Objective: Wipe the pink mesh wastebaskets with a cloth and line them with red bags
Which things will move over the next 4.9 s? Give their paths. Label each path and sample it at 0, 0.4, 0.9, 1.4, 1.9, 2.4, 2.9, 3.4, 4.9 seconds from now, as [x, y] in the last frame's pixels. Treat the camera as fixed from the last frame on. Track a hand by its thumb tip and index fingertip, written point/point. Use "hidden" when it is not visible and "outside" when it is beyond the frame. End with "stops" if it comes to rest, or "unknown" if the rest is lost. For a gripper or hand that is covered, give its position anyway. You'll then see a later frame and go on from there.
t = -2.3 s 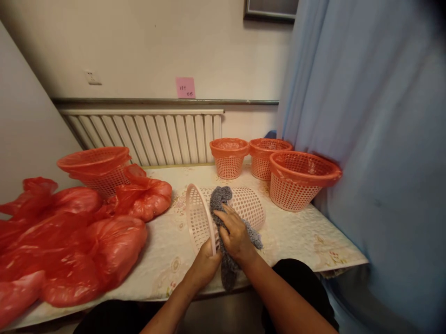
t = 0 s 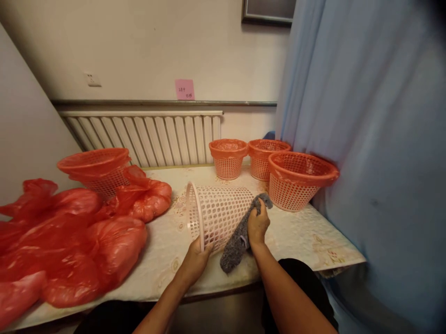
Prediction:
gray cleaning cloth: [242, 234] [216, 228] [219, 237] [231, 237] [234, 233] [218, 240] [220, 240] [243, 234] [216, 238]
left hand: [215, 241]/[219, 234] [216, 245]/[220, 235] [222, 262]/[227, 248] [218, 245]/[222, 237] [215, 242]/[220, 234] [220, 265]/[226, 253] [220, 252]/[223, 238] [216, 249]/[220, 242] [213, 251]/[219, 236]
right hand: [256, 209]/[258, 198] [215, 239]/[205, 221] [217, 234]/[206, 217] [237, 213]/[231, 199] [240, 220]/[239, 204] [216, 237]/[205, 220] [219, 232]/[207, 217] [254, 207]/[251, 195] [217, 233]/[206, 217]

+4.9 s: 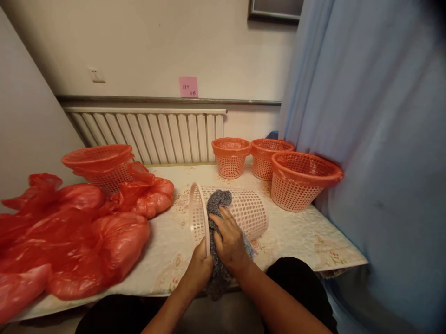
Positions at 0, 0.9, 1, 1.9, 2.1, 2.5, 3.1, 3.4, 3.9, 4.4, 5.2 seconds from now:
gray cleaning cloth: [220, 236] [223, 233] [218, 232] [224, 241] [245, 233] [237, 233] [220, 245] [219, 240] [248, 234] [228, 232] [222, 241]
left hand: [216, 249]/[221, 234] [215, 242]/[219, 232] [214, 249]/[219, 239] [216, 242]/[219, 232] [216, 242]/[218, 233] [214, 237]/[216, 227] [218, 261]/[224, 251] [217, 248]/[220, 233] [215, 244]/[218, 235] [215, 242]/[219, 233] [220, 253]/[224, 238]
right hand: [220, 231]/[209, 215] [226, 233]/[219, 214] [216, 241]/[206, 222] [234, 217]/[225, 203] [256, 208]/[253, 195] [243, 221]/[240, 204] [218, 234]/[208, 217] [220, 233]/[208, 216] [260, 209]/[258, 196] [231, 228]/[225, 210] [222, 234]/[211, 218]

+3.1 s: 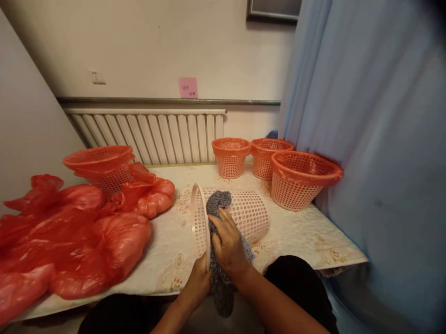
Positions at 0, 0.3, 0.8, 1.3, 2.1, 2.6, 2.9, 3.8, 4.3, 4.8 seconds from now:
gray cleaning cloth: [221, 243] [220, 239] [248, 233] [229, 231] [223, 239] [220, 241] [219, 240] [218, 240] [243, 231] [233, 230]
left hand: [219, 260]/[225, 249] [218, 247]/[221, 232] [216, 242]/[219, 234] [216, 240]/[220, 232] [221, 252]/[225, 237] [219, 254]/[224, 239] [218, 254]/[223, 242] [215, 255]/[222, 241] [215, 241]/[218, 232] [213, 234]/[217, 226]
right hand: [219, 233]/[209, 216] [221, 232]/[209, 215] [261, 208]/[258, 195] [232, 227]/[226, 210] [223, 233]/[212, 217] [222, 236]/[211, 220] [222, 237]/[210, 221] [222, 236]/[210, 221] [250, 209]/[242, 199] [235, 226]/[229, 212]

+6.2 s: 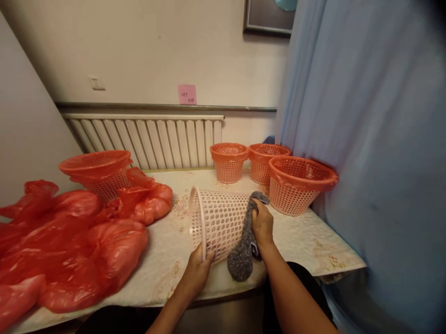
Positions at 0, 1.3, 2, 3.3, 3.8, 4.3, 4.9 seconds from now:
unlined pink mesh wastebasket: [224, 223] [226, 227] [225, 225] [218, 231] stops
gray cleaning cloth: [246, 239] [218, 256] [248, 242] [205, 258] stops
left hand: [214, 249]/[217, 239] [220, 267]/[226, 256] [215, 249]/[219, 239] [204, 260]/[212, 247] [205, 263]/[213, 249] [203, 266]/[212, 250] [201, 260]/[209, 242]
right hand: [255, 211]/[251, 199] [217, 231]/[205, 215] [256, 212]/[252, 200] [208, 230]/[200, 215] [210, 233]/[202, 218] stops

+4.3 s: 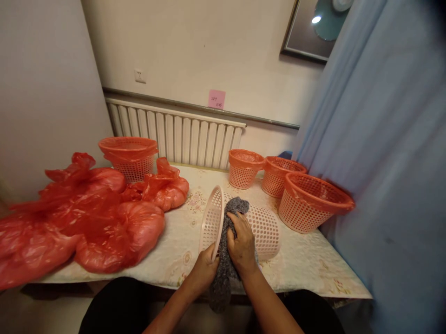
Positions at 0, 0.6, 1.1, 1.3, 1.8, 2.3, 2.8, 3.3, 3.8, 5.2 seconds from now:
unlined pink mesh wastebasket: [238, 229] [239, 228] [239, 227] [239, 226] [240, 221] [244, 217] [241, 222] [237, 220] [242, 220] [241, 221]
gray cleaning cloth: [228, 249] [227, 248] [228, 246] [228, 245] [251, 241] [235, 240] [252, 243] [255, 242] [240, 243] [247, 247]
left hand: [222, 256]/[230, 244] [221, 251]/[228, 237] [223, 245]/[229, 233] [223, 243]/[229, 232] [227, 235]/[228, 230] [228, 236]/[230, 228] [231, 245]/[233, 239] [230, 226]/[229, 219] [234, 242]/[236, 233] [236, 245]/[237, 239]
right hand: [233, 228]/[228, 213] [233, 228]/[227, 213] [233, 227]/[227, 212] [233, 226]/[227, 212] [260, 218]/[255, 206] [239, 234]/[234, 219] [261, 215]/[257, 203] [263, 219]/[260, 207] [242, 227]/[235, 211] [254, 219]/[249, 204]

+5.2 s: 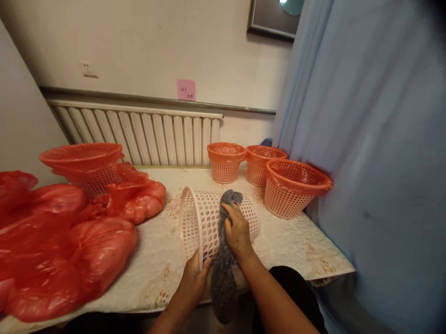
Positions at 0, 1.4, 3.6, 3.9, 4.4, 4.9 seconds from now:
gray cleaning cloth: [225, 253] [247, 244] [213, 241] [226, 256] [236, 247] [214, 255]
left hand: [211, 254]/[215, 245] [216, 274]/[221, 262] unknown
right hand: [231, 220]/[224, 204] [252, 210]/[249, 199] [211, 253]/[197, 233] [230, 226]/[223, 209] [243, 221]/[240, 207] [218, 237]/[208, 220]

